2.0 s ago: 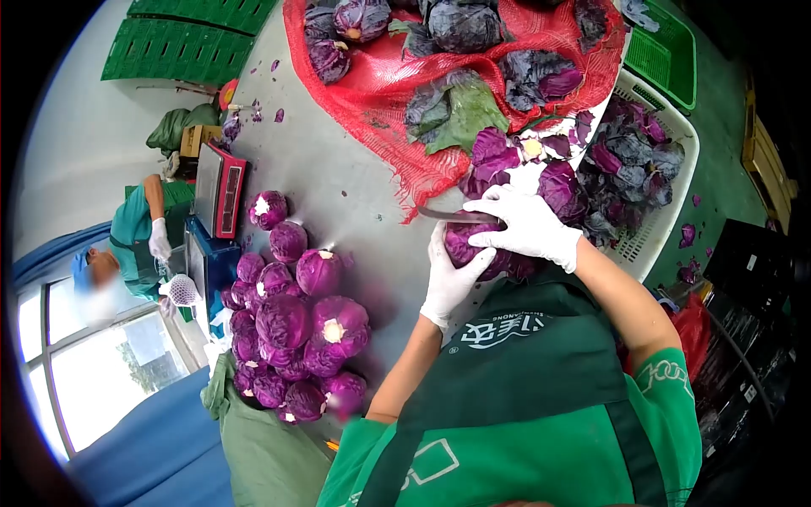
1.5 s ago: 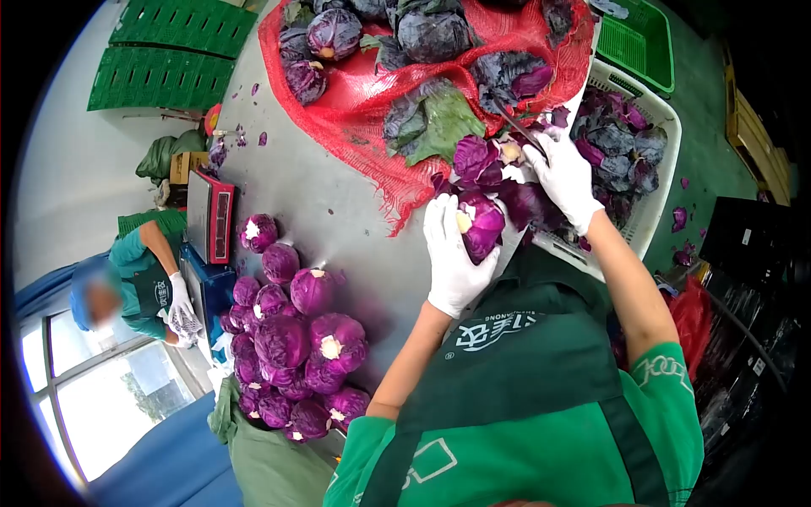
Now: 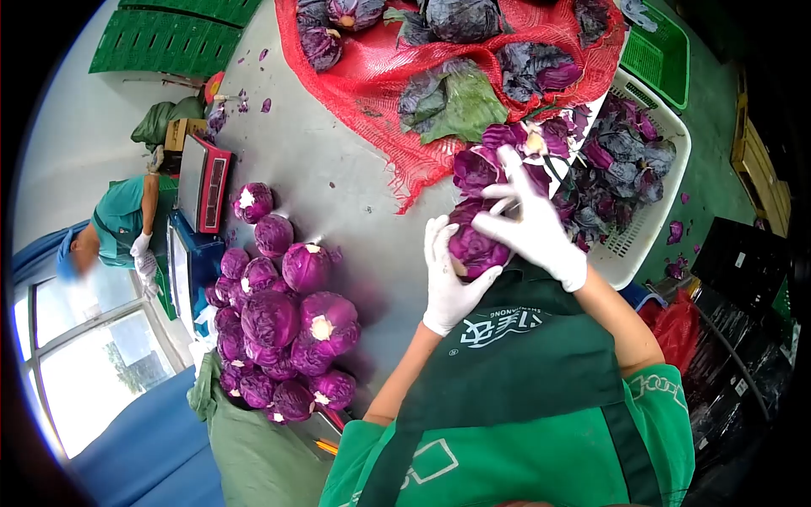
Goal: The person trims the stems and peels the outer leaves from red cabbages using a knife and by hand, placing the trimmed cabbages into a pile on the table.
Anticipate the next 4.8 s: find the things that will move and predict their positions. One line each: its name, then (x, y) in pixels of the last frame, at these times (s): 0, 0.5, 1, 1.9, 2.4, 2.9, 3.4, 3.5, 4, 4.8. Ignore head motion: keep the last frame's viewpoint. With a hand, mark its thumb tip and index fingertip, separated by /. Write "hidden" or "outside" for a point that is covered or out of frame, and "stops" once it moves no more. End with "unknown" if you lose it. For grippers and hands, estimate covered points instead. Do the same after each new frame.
knife: (528, 154) (503, 187) (473, 226) (453, 204) (392, 222) (426, 203) (418, 230) (421, 226) (477, 113) (490, 145)
partly peeled red cabbage: (476, 241) (484, 251) (448, 244) (416, 247) (396, 247) (415, 243) (406, 243) (408, 248) (384, 218) (250, 202)
bunch of purple leaf scraps: (513, 152) (513, 152) (513, 152) (513, 152) (513, 152) (513, 152) (513, 152) (513, 152) (513, 152) (548, 167)
left hand: (495, 271)/(454, 224) (496, 287)/(460, 224) (471, 270)/(425, 220) (438, 259)/(413, 218) (399, 259)/(411, 216) (373, 249)/(404, 218) (364, 246)/(401, 212) (374, 250)/(403, 213) (331, 221)/(347, 191) (246, 185)/(226, 200)
right hand: (487, 211)/(501, 153) (535, 190)/(532, 173) (479, 263)/(473, 231) (448, 236)/(437, 206) (419, 275)/(400, 210) (451, 207)/(448, 190) (441, 256)/(431, 225) (449, 236)/(439, 220) (470, 144)/(459, 120) (480, 169)/(480, 130)

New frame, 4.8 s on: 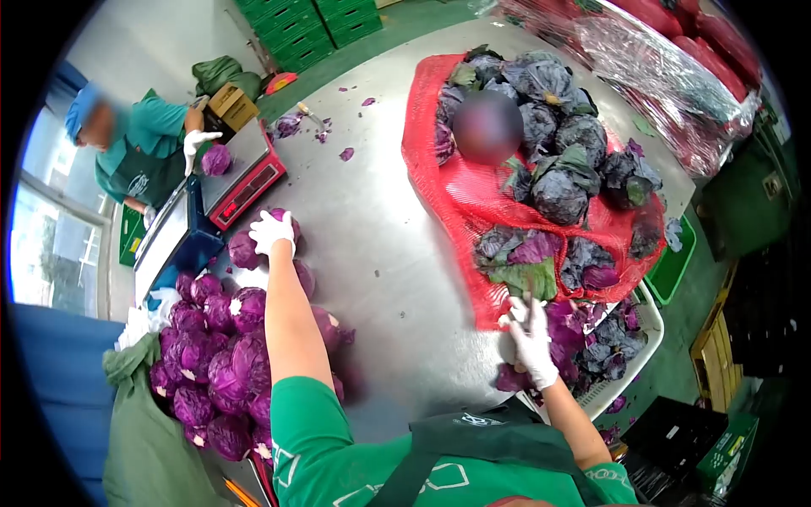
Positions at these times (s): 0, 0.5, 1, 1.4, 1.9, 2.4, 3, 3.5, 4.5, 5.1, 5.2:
knife: (530, 311) (580, 295) (573, 296) (579, 306) (584, 301) (629, 319) (663, 282) (580, 182) (572, 334) (551, 379) (548, 386)
partly peeled red cabbage: (280, 231) (249, 246) stops
large trimmed red cabbage: (263, 363) (262, 363) (214, 330) (216, 303) (218, 278) stops
red cabbage with dark outer leaves: (560, 194) (560, 194) (560, 194) (560, 194) (560, 194) (560, 194) (560, 194) (555, 173) (525, 352) (515, 349) (514, 348)
bunch of purple leaf scraps: (558, 340) (565, 372) stops
left hand: (292, 216)/(263, 214) (262, 359)/(228, 303) (216, 335)/(188, 309) (220, 279)/(190, 259) (307, 226)/(287, 181) (697, 426)/(728, 399) (595, 236)/(593, 221) (568, 164)/(542, 143) (536, 359)/(525, 316) (527, 358)/(515, 306) (527, 355)/(517, 309)
right hand: (514, 326)/(528, 295) (562, 322)/(562, 305) (564, 322)/(573, 299) (564, 328)/(566, 310) (557, 318)/(558, 304) (600, 327)/(608, 311) (640, 280)/(638, 266) (573, 199)/(574, 183) (566, 337)/(570, 323) (561, 394)/(563, 385) (550, 397)/(552, 391)

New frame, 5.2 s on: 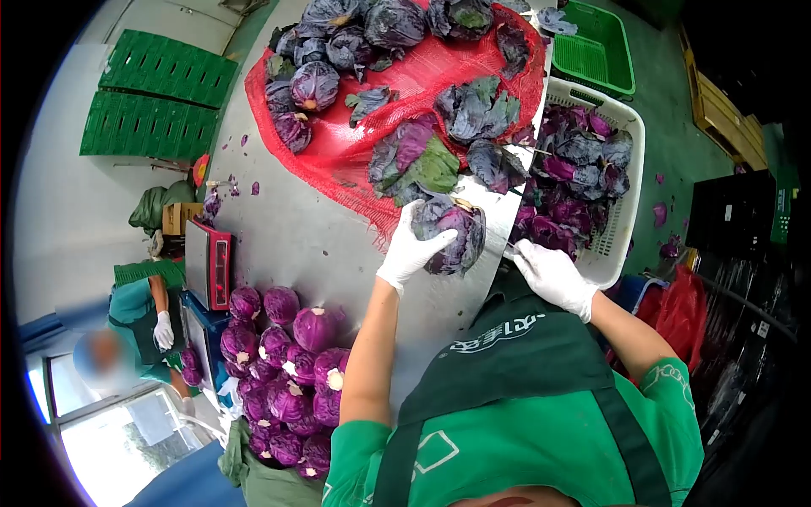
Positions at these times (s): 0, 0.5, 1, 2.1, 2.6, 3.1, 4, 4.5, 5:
knife: (507, 248) (478, 225) (489, 199) hidden (449, 257) (504, 170) (499, 197) (452, 250) (459, 221)
red cabbage with dark outer leaves: (449, 234) (444, 228) (460, 225) (442, 268) (444, 263) (447, 267) (440, 271) (442, 279) (445, 280)
left hand: (454, 234)/(425, 201) (450, 229)/(431, 197) (469, 220)/(433, 193) (460, 283)/(413, 244) (473, 283)/(414, 241) (473, 289)/(415, 258) (465, 286)/(403, 259) (463, 298)/(407, 261) (469, 305)/(417, 273)
right hand: (515, 258)/(517, 250) (496, 243)/(503, 238) (502, 222)/(496, 206) (514, 211)/(515, 199) (472, 272)/(465, 238) (504, 201)/(503, 188) (499, 222)/(500, 214) (451, 262)/(460, 251) (457, 222)/(459, 216)

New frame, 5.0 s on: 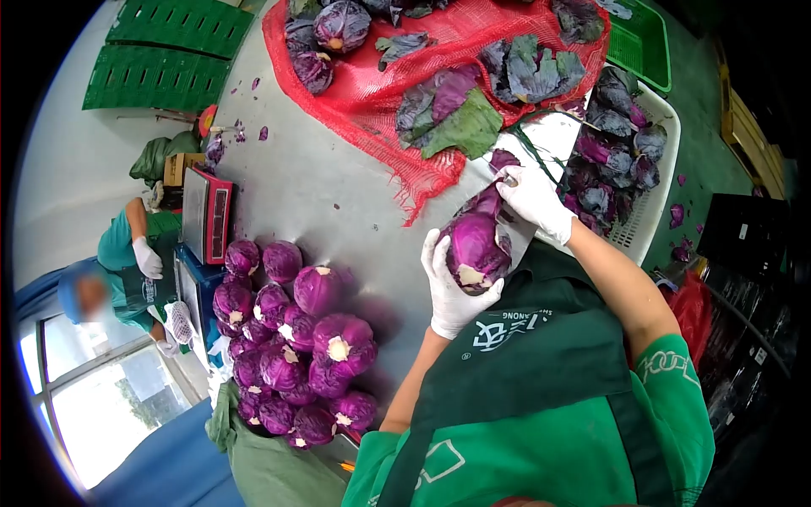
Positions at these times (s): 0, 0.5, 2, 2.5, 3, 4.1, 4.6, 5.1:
knife: (497, 185) (558, 169) (486, 174) (465, 227) (461, 230) (520, 143) (441, 208) (565, 116)
red cabbage with dark outer leaves: (476, 250) (457, 248) (459, 242) (458, 237) (455, 234) (470, 228) stops
left hand: (500, 281)/(448, 237) (481, 268)/(420, 237) (476, 257)/(420, 217) (480, 248)/(423, 213) (479, 248)/(418, 217) (500, 250)/(435, 209) (495, 249)/(445, 194) (487, 262)/(437, 204)
right hand: (495, 186)/(496, 180) (544, 180)/(544, 158) (500, 189)/(498, 163) (487, 240)/(480, 203) (487, 242)/(477, 199) (522, 173)/(515, 156) (475, 226)/(463, 201) (491, 133)/(489, 117)

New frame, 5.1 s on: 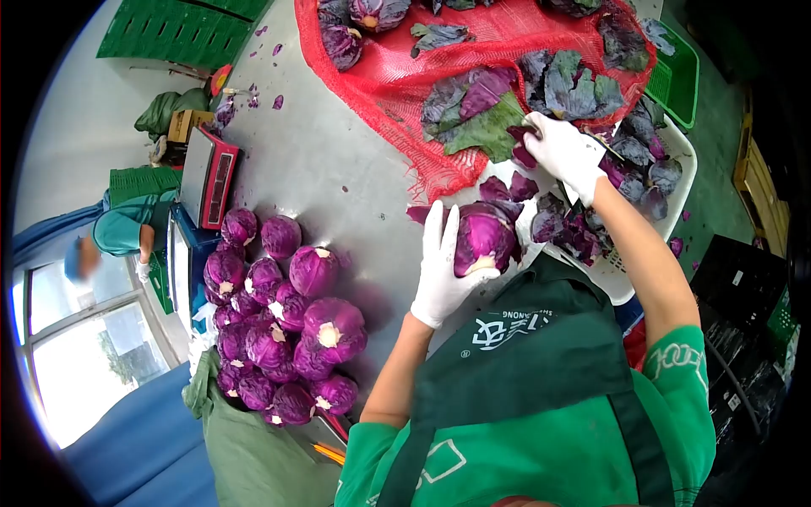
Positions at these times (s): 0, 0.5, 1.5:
knife: (596, 141) (476, 217) (511, 175)
red cabbage with dark outer leaves: (483, 238) (474, 249) (461, 248)
left hand: (495, 272)/(455, 207) (475, 242)/(443, 218) (445, 244)/(433, 218)
right hand: (520, 143)/(519, 126) (494, 247)/(492, 213) (509, 207)/(512, 182)

